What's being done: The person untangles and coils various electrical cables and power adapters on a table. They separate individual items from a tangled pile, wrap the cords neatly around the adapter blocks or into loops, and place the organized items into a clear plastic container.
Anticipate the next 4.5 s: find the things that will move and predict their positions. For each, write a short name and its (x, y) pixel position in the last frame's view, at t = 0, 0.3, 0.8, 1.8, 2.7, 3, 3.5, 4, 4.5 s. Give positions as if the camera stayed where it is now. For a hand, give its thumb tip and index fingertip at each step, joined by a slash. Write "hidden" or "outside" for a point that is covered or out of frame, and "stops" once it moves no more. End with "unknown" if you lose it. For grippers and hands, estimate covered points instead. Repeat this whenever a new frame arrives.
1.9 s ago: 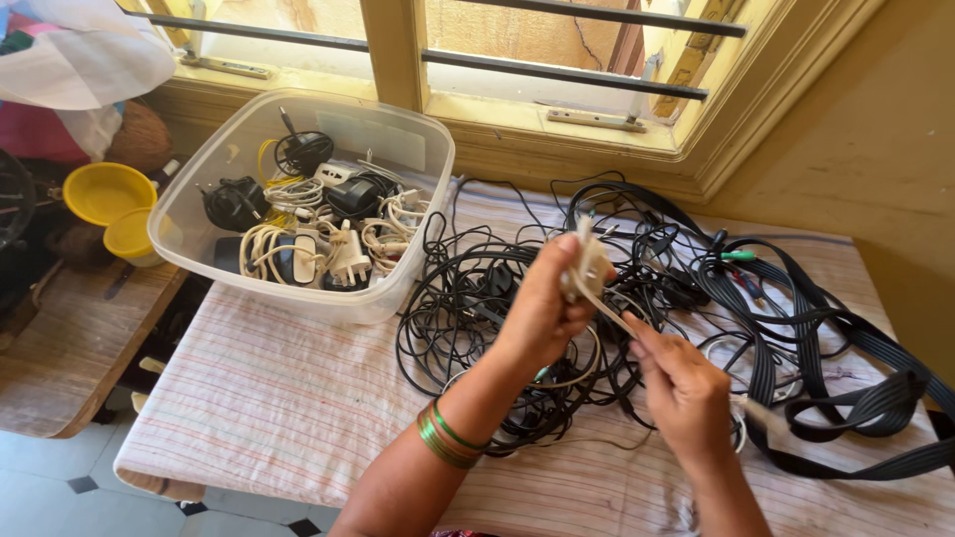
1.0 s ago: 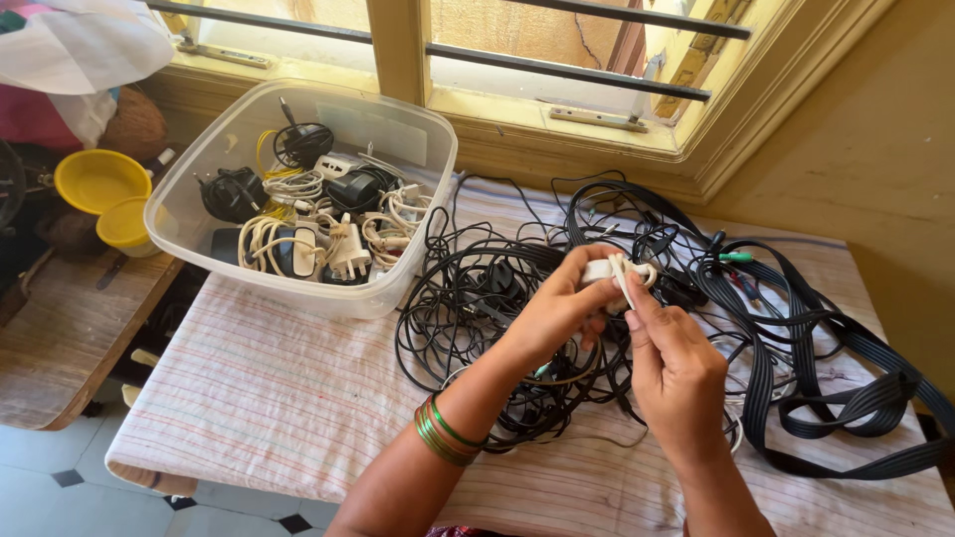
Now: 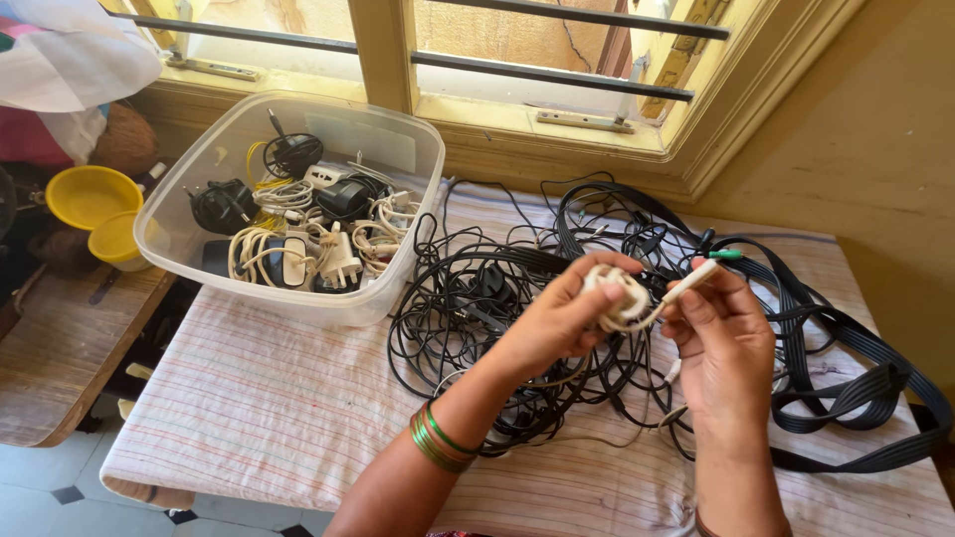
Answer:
white charging cable: (618, 298) (613, 292) (600, 292) (615, 290) (451, 160) (359, 139) (408, 178) stops
left hand: (615, 286)/(634, 271) (606, 276)/(618, 264) (592, 259)/(609, 265) (567, 246)/(622, 260) (536, 248)/(538, 241) (525, 254)/(525, 231) (540, 245)/(543, 231) (519, 236)/(522, 223) (547, 261)/(532, 238)
right hand: (694, 295)/(702, 268) (652, 305)/(653, 269) (620, 318)/(624, 279) (610, 332)/(642, 252) (433, 206)/(449, 119) (355, 171)/(355, 109) (407, 158)/(410, 119) (663, 240)/(660, 229) (687, 263)/(681, 253)

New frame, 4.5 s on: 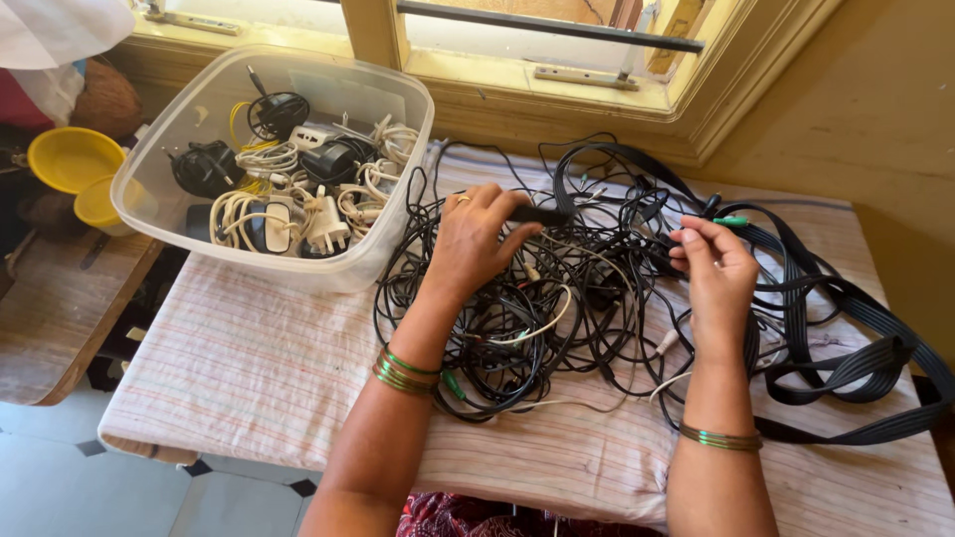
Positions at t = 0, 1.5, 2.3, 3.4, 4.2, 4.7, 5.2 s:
tangled pile of black cables: (522, 306) (556, 288) (541, 300) (545, 307) (646, 269) (642, 270) (628, 294)
thin black cable: hidden (479, 188) (511, 192) (520, 201) (423, 140) (454, 105) (643, 169)
wide flat black ribbed cable: (821, 343) (810, 294) (778, 326) (848, 353) stops
left hand: (538, 227)/(523, 202) (461, 171)/(471, 157) (503, 185)/(536, 182) (506, 186)/(541, 182) (338, 153)/(364, 112) outside (663, 127)/(695, 139)
right hand: (689, 232)/(684, 221) (839, 242)/(826, 248) (596, 282)/(598, 253) (500, 323)/(511, 247) (727, 245)/(724, 226) (713, 247)/(711, 216) (632, 258)/(649, 204)

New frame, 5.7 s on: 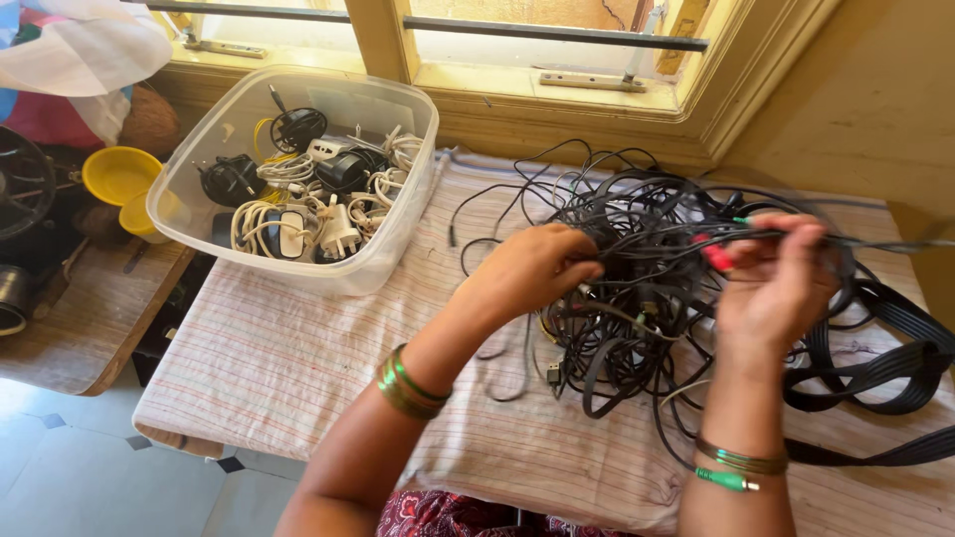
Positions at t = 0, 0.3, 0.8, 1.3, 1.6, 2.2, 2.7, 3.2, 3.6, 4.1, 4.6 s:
tangled pile of black cables: (634, 283) (639, 283) (638, 284) (629, 285) (624, 297) (612, 306) stops
thin black cable: (761, 233) (842, 251) (845, 254) (828, 271) (569, 128) (605, 238) (395, 114) (532, 154) (572, 200) (457, 208) (457, 179)
left hand: (602, 272)/(599, 252) (594, 288)/(610, 219) (579, 249)/(582, 215) (551, 214)/(569, 215) (486, 134)/(518, 102) (593, 263)/(630, 220) (342, 3)/outside (554, 127)/(576, 50) (604, 201)/(634, 150) (420, 128)/(423, 87) (466, 126)/(489, 104)
right hand: (813, 231)/(774, 227) (921, 275)/(887, 254) (937, 270)/(898, 246) (942, 277)/(899, 261) (845, 271)/(830, 245) (638, 272)/(642, 234) (618, 266)/(637, 222) (615, 277)/(679, 214) (636, 282)/(618, 264) (946, 271)/(923, 266) outside

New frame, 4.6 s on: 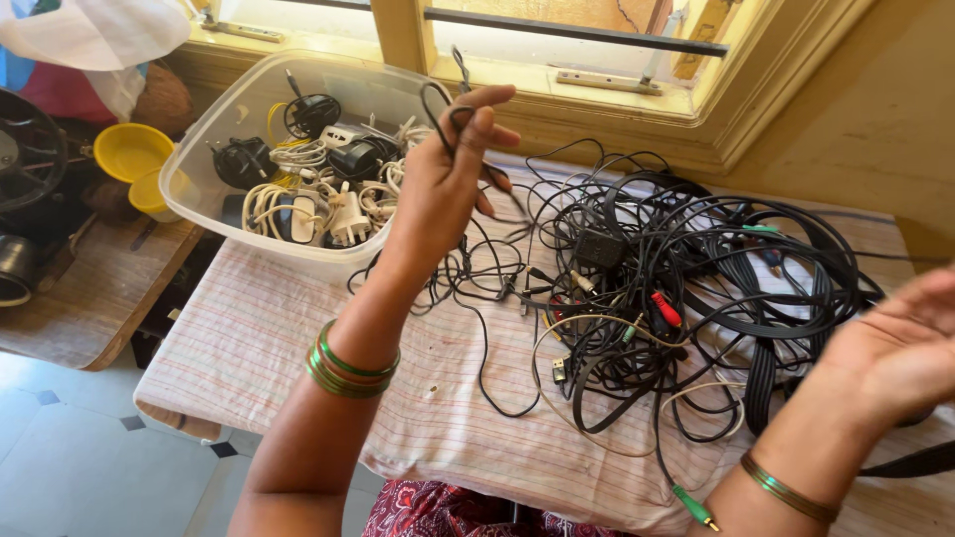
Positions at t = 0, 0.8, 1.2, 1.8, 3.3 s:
thin black cable: (470, 172) (679, 237) (660, 245) (560, 98) (548, 161)
left hand: (482, 119)/(505, 98) (632, 315)/(684, 205) (509, 210)/(512, 196) (363, 17)/outside (498, 112)/(551, 92)
right hand: outside (733, 252)/(707, 258) (915, 279)/(865, 293) (905, 272)/(899, 268) (748, 250)/(749, 260)

